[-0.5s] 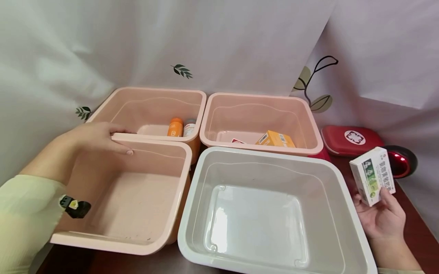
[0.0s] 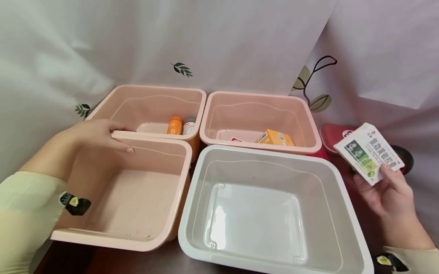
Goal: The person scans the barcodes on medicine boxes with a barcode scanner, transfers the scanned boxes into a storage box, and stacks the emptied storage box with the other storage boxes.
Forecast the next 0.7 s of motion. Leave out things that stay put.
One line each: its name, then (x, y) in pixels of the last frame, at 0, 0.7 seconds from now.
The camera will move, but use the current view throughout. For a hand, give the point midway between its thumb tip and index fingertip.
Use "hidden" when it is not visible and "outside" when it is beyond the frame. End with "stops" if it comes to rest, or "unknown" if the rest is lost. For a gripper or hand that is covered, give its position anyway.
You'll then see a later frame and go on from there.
white and green medicine box: (368, 154) (322, 109)
right hand: (381, 158) (335, 108)

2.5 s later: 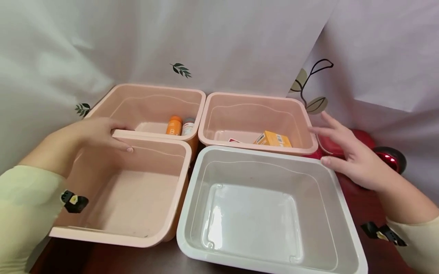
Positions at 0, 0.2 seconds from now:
left hand: (126, 141) (137, 139)
right hand: (315, 145) (314, 166)

